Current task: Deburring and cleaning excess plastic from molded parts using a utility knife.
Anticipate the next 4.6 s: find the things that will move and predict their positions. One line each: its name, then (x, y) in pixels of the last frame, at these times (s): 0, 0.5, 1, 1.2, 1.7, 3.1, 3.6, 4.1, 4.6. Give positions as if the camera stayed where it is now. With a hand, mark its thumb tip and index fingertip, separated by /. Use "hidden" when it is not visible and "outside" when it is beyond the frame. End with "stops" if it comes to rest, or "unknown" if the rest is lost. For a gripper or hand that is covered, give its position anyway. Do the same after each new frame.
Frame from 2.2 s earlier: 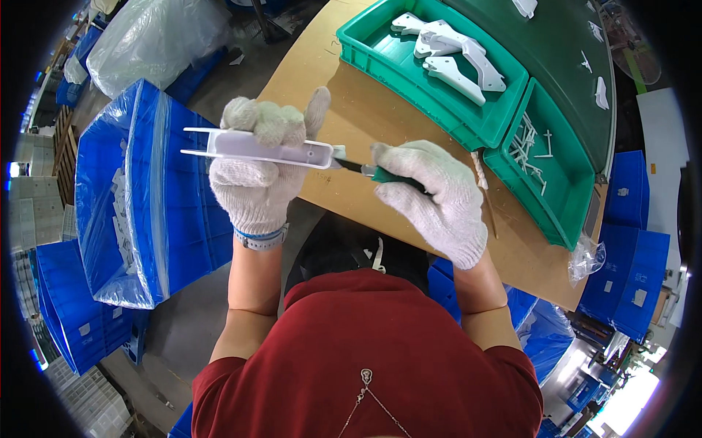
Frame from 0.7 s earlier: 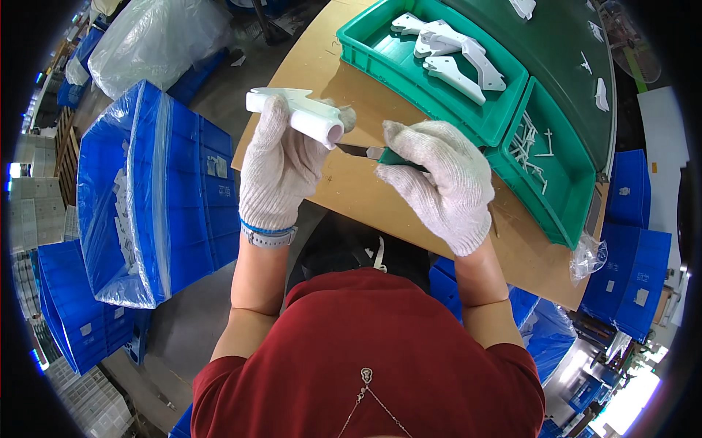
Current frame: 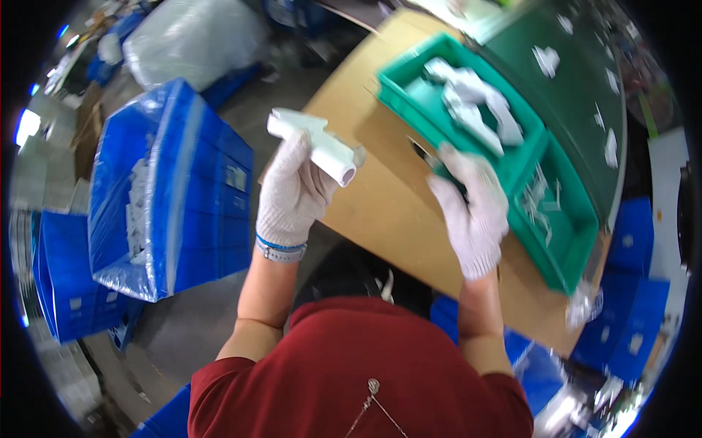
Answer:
green-handled utility knife: (438, 166) (484, 174) hidden hidden hidden (517, 126) stops
white molded plastic bracket: (315, 146) (131, 184) hidden hidden hidden hidden hidden hidden hidden
left hand: (280, 135)/(312, 125) (129, 178)/(133, 175) (170, 167)/(164, 167) (160, 181)/(153, 182) (168, 212)/(154, 206) (164, 219)/(146, 211) unknown
right hand: (433, 184)/(442, 153) (484, 198)/(489, 171) (521, 145)/(527, 127) (520, 145)/(526, 128) (511, 133)/(519, 123) stops

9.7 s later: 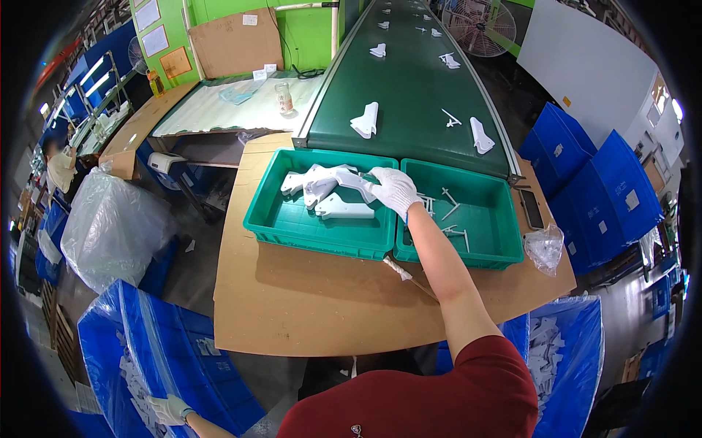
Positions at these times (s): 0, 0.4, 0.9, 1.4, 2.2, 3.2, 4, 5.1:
left hand: (162, 401)/(146, 399) (162, 401)/(146, 399) (162, 401)/(145, 399) (146, 384)/(134, 387) (85, 355)/(54, 358) unknown
right hand: (364, 185)/(372, 178) (364, 185)/(371, 178) (362, 184)/(372, 178) (366, 184)/(373, 178) (374, 184)/(379, 175) (366, 187)/(373, 180) (367, 188)/(373, 178) (360, 147)/(366, 130)

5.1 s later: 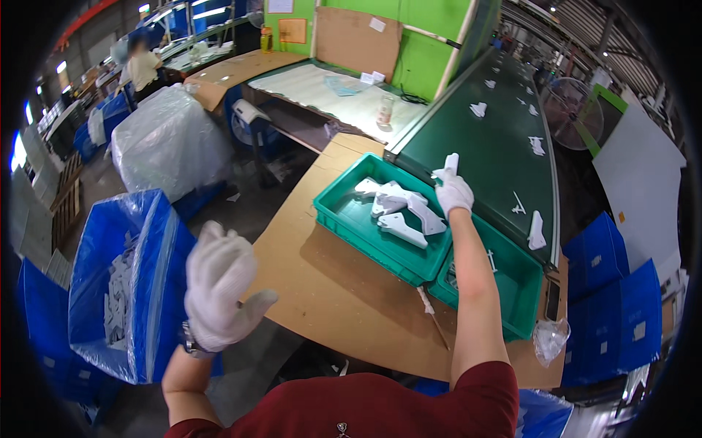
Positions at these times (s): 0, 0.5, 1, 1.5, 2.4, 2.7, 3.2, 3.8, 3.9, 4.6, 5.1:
green-handled utility knife: hidden (397, 242) (388, 286) (397, 295) (387, 286) (377, 294) (388, 275) (366, 288) (367, 286) (371, 285) (355, 298)
white molded plastic bracket: (448, 169) (344, 244) (356, 238) (322, 223) (313, 284) (310, 290) (322, 307) (330, 267) (331, 265) (309, 258) (278, 268)
left hand: (275, 301)/(247, 258) (301, 308)/(293, 280) (355, 302)/(361, 268) (348, 239)/(318, 217) (311, 286)/(321, 269) (307, 291)/(315, 280) (317, 299)/(329, 289) (367, 296)/(334, 238) (365, 294)/(332, 238) (338, 276)/(312, 233) (278, 270)/(265, 255)
right hand: (437, 185)/(448, 172) (383, 258)/(373, 253) (372, 294)/(366, 290) (381, 299)/(377, 293) (384, 292)/(388, 265) (371, 306)/(377, 277) (384, 292)/(389, 268) (366, 302)/(366, 273) (365, 300)/(367, 271) (367, 296)/(371, 268) (356, 311)/(355, 286)

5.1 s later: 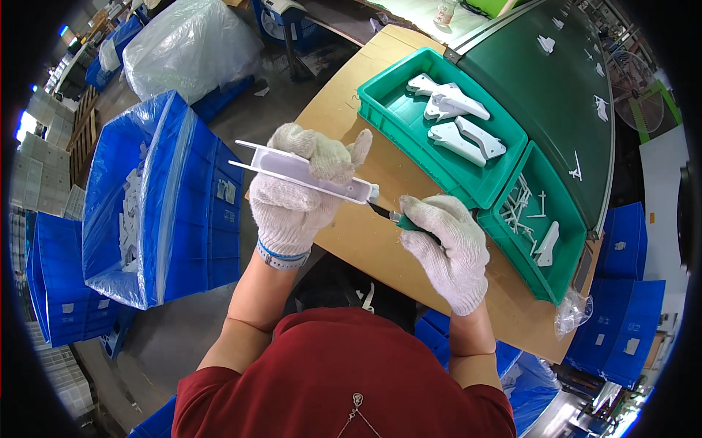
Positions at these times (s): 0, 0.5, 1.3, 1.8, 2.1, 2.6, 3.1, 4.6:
green-handled utility knife: (405, 221) (415, 205) (421, 218) (442, 175) (474, 161) hidden hidden (434, 204)
white molded plastic bracket: (307, 175) (312, 192) (346, 156) (325, 162) (142, 186) hidden hidden hidden
white molded plastic bracket: (456, 142) (456, 142) (456, 142) (456, 142) (456, 142) (443, 135) (454, 135) (345, 199)
left hand: (307, 176)/(290, 153) (308, 198)/(299, 162) (324, 142)/(344, 138) (297, 149)/(318, 134) (136, 183)/(151, 175) (137, 196)/(141, 192) (348, 183)/(350, 157) (339, 189)/(347, 180)
right hand: (403, 237)/(409, 205) (409, 225)/(419, 195) (407, 233)/(429, 199) (428, 191)/(444, 168) (467, 170)/(474, 153) (455, 149)/(456, 139) (464, 128)/(472, 118) (424, 220)/(433, 183)

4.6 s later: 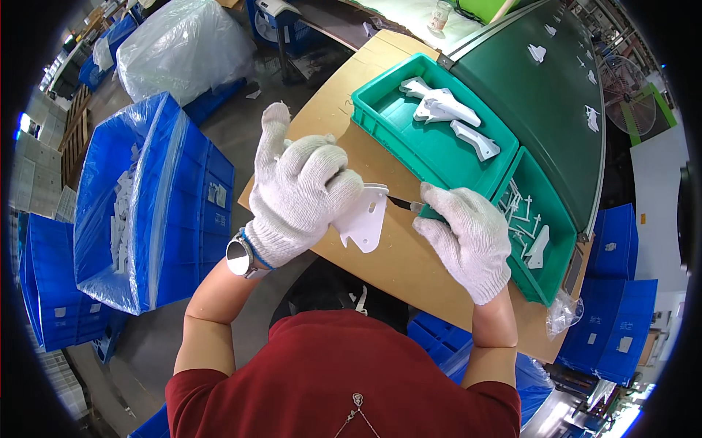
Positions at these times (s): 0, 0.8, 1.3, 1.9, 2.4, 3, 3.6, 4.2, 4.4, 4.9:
green-handled utility knife: (428, 211) (447, 190) (401, 208) (393, 201) (404, 207) (376, 223) (411, 199) (392, 205) (391, 206) (406, 179)
white molded plastic bracket: (340, 206) (348, 197) (352, 182) (344, 180) (317, 171) (272, 190) (291, 157) (317, 161) (318, 161) (292, 158)
left hand: (334, 196)/(343, 188) (353, 201)/(356, 163) (397, 224)/(360, 137) (394, 209)/(349, 133) (355, 195)/(327, 135) (245, 165)/(260, 171) (283, 174)/(307, 118) (291, 148)/(324, 137) (292, 149)/(323, 138) (268, 147)/(296, 135)
right hand: (418, 227)/(427, 191) (436, 204)/(443, 174) (400, 223)/(401, 189) (396, 219)/(395, 183) (393, 222)/(400, 189) (376, 239)/(378, 210) (397, 215)/(409, 183) (379, 221)/(396, 191) (379, 222)/(396, 194) (396, 194)/(411, 170)

